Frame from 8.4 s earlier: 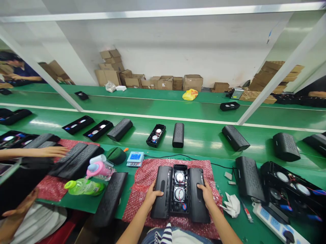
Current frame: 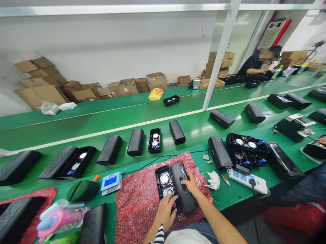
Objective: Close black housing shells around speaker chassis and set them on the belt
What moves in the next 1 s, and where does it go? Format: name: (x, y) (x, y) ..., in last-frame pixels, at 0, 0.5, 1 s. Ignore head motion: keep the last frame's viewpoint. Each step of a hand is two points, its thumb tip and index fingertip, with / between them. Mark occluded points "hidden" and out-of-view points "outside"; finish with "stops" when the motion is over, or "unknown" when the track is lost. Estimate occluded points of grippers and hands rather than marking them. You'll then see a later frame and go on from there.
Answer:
left hand: (172, 212)/(177, 198) (163, 210)/(166, 199) (159, 193)/(160, 187)
right hand: (183, 182)/(184, 170) (185, 189)/(191, 173) unknown

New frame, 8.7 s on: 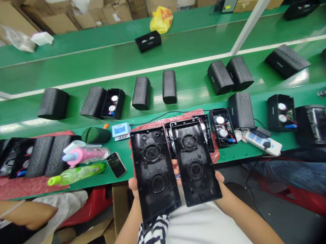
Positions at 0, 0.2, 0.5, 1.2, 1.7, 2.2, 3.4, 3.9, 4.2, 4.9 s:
black housing shell: (154, 173) (155, 172) (155, 174) (146, 151) (149, 150) (151, 149) (151, 149) (151, 149) (151, 150) (150, 151)
black housing shell: (195, 163) (193, 162) (193, 162) (176, 142) (174, 143) (174, 142) (174, 139) (174, 140) stops
left hand: (130, 180)/(172, 162) (132, 174)/(173, 161) (133, 171)/(172, 161) (144, 151)/(157, 151) (147, 148)/(157, 142) (159, 144)/(143, 135) (158, 146)/(143, 136) stops
right hand: (210, 173)/(183, 168) (218, 170)/(176, 164) (222, 173)/(174, 164) (172, 146)/(182, 131) (168, 147)/(178, 130) stops

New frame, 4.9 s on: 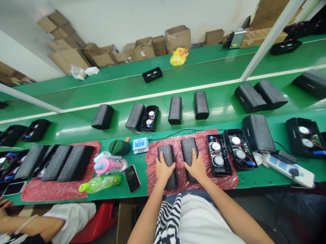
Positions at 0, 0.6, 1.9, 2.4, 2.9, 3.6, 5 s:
black housing shell: (192, 159) (190, 159) (191, 158) (191, 158) (191, 157) (190, 160) (186, 170)
right hand: (186, 162)/(194, 149) (184, 164)/(194, 148) (185, 163)/(194, 148) (185, 164)/(195, 147) (184, 164)/(194, 148) (189, 157)/(195, 146) (189, 173)/(189, 161)

